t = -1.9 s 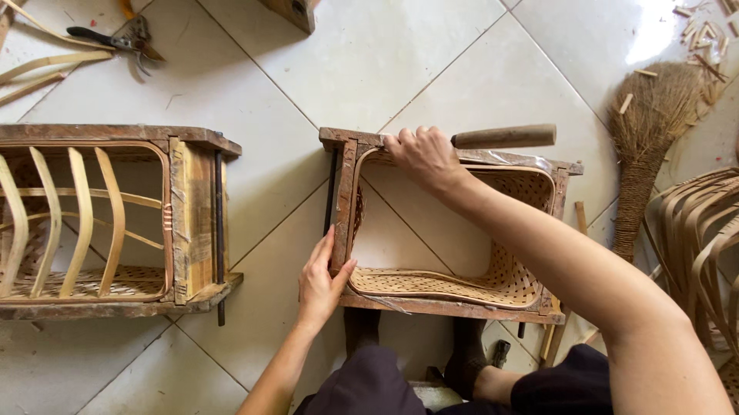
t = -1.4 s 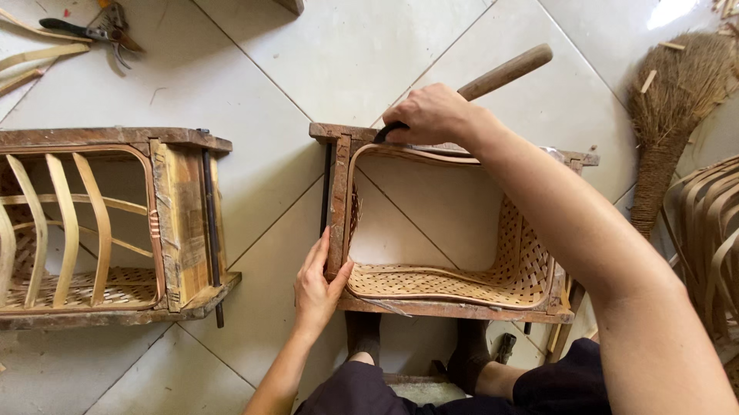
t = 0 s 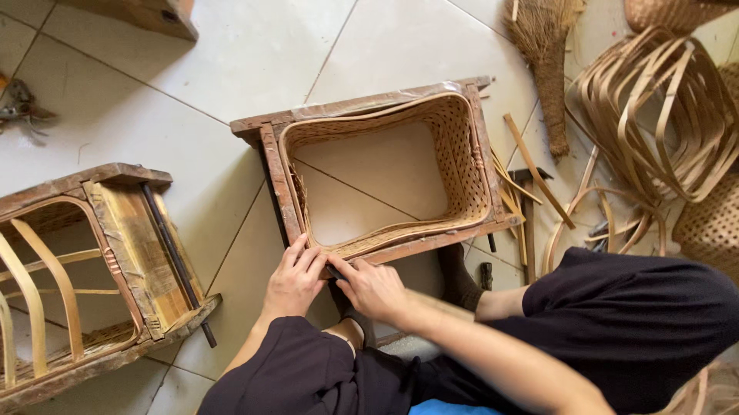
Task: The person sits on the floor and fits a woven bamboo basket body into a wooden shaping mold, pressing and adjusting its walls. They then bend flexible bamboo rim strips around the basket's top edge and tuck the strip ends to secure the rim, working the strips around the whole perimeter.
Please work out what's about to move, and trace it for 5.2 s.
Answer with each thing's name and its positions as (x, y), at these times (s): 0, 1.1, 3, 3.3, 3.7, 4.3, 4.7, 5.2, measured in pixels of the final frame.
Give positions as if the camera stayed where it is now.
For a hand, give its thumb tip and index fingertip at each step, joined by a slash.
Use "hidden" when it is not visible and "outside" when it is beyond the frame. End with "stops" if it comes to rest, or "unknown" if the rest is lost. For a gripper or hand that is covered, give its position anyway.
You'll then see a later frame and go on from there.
knife with long wooden handle: (409, 299) (409, 293) (535, 108) (521, 245) (529, 235) stops
left hand: (319, 284)/(324, 253) (321, 277)/(292, 232) (320, 229)/(289, 191) (359, 139)/(358, 127) (359, 143)/(354, 137) (359, 145)/(355, 140) (372, 151)/(351, 124) (350, 158)/(329, 137)
right hand: (339, 284)/(330, 255) (343, 279)/(332, 256) (446, 125)/(438, 117) (502, 212)/(502, 209) (450, 151)/(468, 111) (449, 144)/(443, 102) (449, 144)/(441, 100) (533, 147)/(556, 115)

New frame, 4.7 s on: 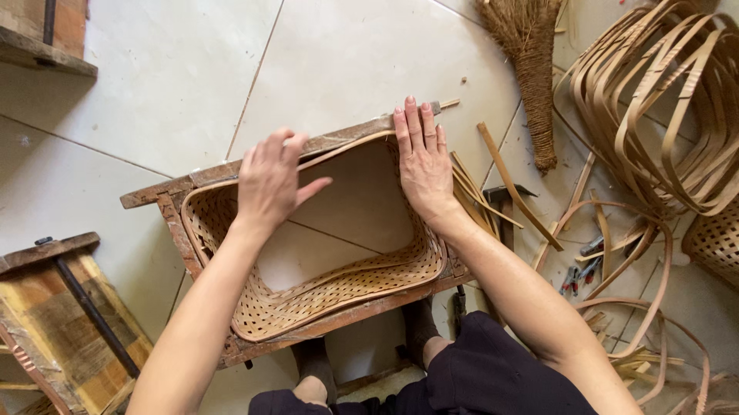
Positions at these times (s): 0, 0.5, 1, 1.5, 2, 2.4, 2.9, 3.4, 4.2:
bamboo rim hoop: hidden hidden outside outside (737, 152) (443, 152) (390, 184) (371, 192) (356, 195)
left hand: (322, 175)/(294, 145) (303, 178)/(275, 158) (310, 230)/(307, 203) (328, 299)/(331, 289) (343, 292)/(347, 281) (329, 261)/(323, 233) (294, 303)/(296, 284) (281, 308)/(280, 298) (298, 326)/(282, 304)
right hand: (417, 153)/(401, 106) (513, 158)/(539, 121) (661, 153)/(668, 160) (649, 153)/(658, 151) (615, 168)/(616, 163) (371, 272)/(340, 251) (355, 283)/(311, 271) (351, 288)/(314, 283) (336, 300)/(317, 293)

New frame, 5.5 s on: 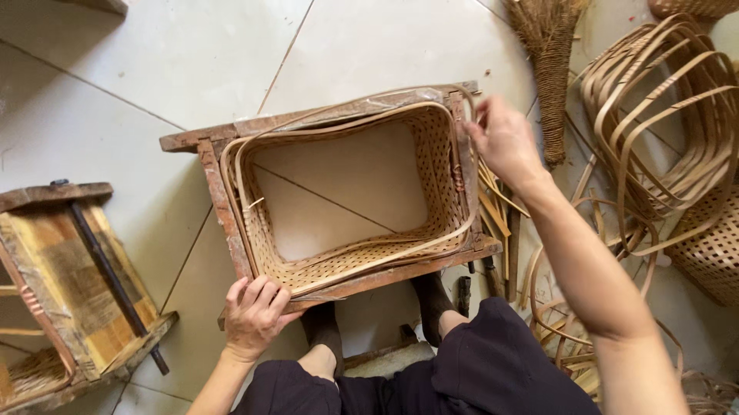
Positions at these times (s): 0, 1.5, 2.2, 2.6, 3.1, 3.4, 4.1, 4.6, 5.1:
bamboo rim hoop: (358, 191) (337, 190) (341, 190) (342, 188) (342, 187) (342, 186) (343, 188) (337, 194) (340, 182)
left hand: (297, 311)/(285, 289) (295, 313)/(279, 293) (294, 312)/(279, 291) (297, 311)/(279, 293) (296, 311)/(279, 292) (298, 312)/(279, 294) (298, 310)/(280, 293) (294, 309)/(276, 293) (298, 295)/(281, 279)
right hand: (461, 122)/(476, 114) (448, 121)/(446, 125) (396, 273)/(394, 255) (396, 273)/(399, 255) (362, 274)/(363, 266) (364, 277)/(361, 271) (414, 280)/(389, 240) (461, 260)/(445, 240) (450, 253)/(440, 234)

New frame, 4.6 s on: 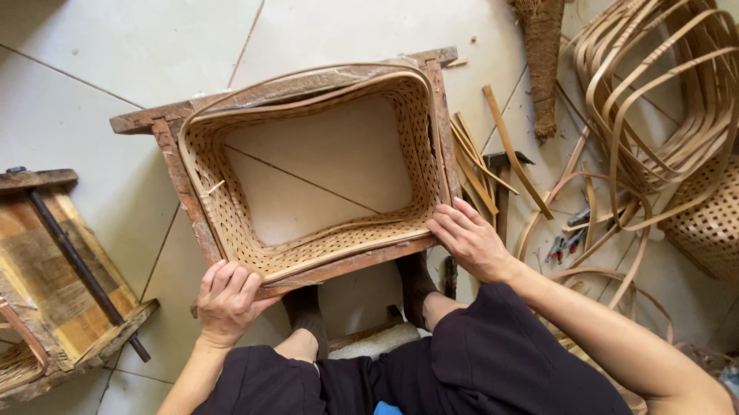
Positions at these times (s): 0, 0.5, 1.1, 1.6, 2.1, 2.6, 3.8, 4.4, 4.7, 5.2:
bamboo rim hoop: (318, 173) (319, 160) (331, 143) (330, 149) (335, 157) (335, 164) (347, 162) (346, 163) (338, 175) (339, 164)
left hand: (278, 292)/(258, 276) (281, 278)/(261, 263) (294, 253)/(272, 239) (297, 260)/(275, 243) (298, 274)/(276, 257) (315, 153)/(315, 114) (339, 118)/(347, 97) (336, 112)/(344, 102) (334, 115)/(344, 104) (330, 108)/(340, 96)
right hand: (448, 239)/(431, 219) (436, 232)/(426, 213) (435, 212)/(433, 192) (443, 243)/(438, 215) (317, 68)/(314, 55) (338, 109)/(334, 97) (220, 180)/(224, 154) (229, 185)/(228, 157) (399, 155)/(405, 141) (463, 143)/(468, 127)

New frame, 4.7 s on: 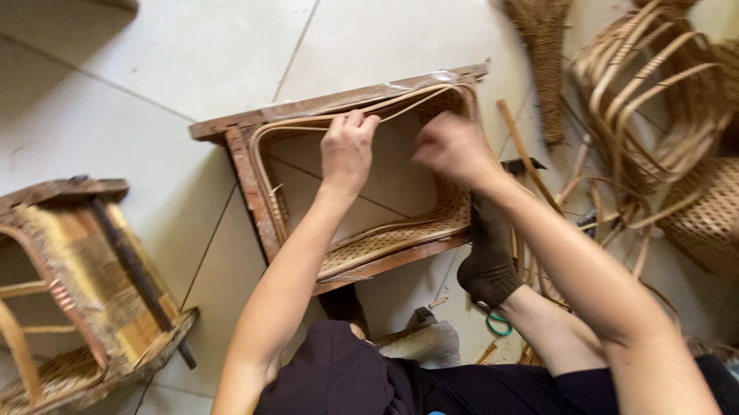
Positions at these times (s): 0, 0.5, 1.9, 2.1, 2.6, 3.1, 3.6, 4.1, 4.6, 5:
bamboo rim hoop: (369, 182) (367, 174) (362, 171) (358, 173) (355, 188) (359, 190) (360, 189) (363, 186) (357, 193) (353, 195)
left hand: (367, 128)/(376, 118) (363, 122)/(372, 111) (371, 135)/(366, 132) (366, 139)/(361, 136) (384, 145)/(351, 87) (380, 139)/(347, 97) (238, 175)/(215, 173) (284, 154)/(275, 113) (377, 144)/(346, 93) (373, 143)/(345, 99)
right hand: (423, 164)/(427, 151) (478, 152)/(483, 138) (527, 208)/(514, 196) (483, 226)/(464, 208) (363, 269)/(366, 257) (348, 227)/(348, 217) (333, 155)/(341, 152) (344, 152)/(347, 148) (354, 274)/(358, 259) (352, 273)/(359, 260)

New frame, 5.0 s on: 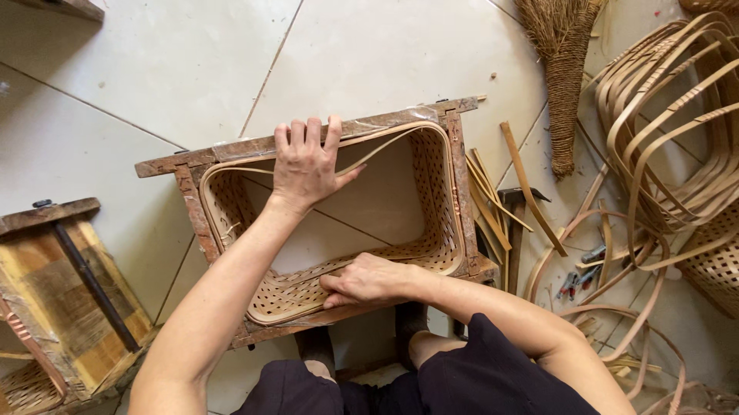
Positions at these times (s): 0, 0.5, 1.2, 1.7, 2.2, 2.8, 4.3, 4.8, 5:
knife with long wooden handle: (497, 296) (497, 296) (497, 296) (494, 273) (494, 275) (489, 282) (503, 298) (471, 305) (471, 305)
bamboo rim hoop: (335, 221) (334, 221) (325, 221) (316, 208) (314, 212) (314, 215) (320, 214) (322, 217) (327, 209)
left hand: (361, 164)/(330, 118) (362, 154)/(332, 123) (372, 172)/(365, 133) (433, 161)/(404, 159) (439, 165)/(411, 159) (442, 165)/(413, 159) (453, 204)/(417, 153) (368, 312)/(375, 264) (368, 306)/(375, 258)
right hand: (327, 304)/(339, 286) (324, 297)/(333, 278) (508, 210)/(507, 208) (479, 263)/(486, 252) (452, 213)/(463, 209) (451, 211)/(463, 209) (462, 247)/(467, 241) (475, 269)/(476, 268) (497, 245)/(495, 242)

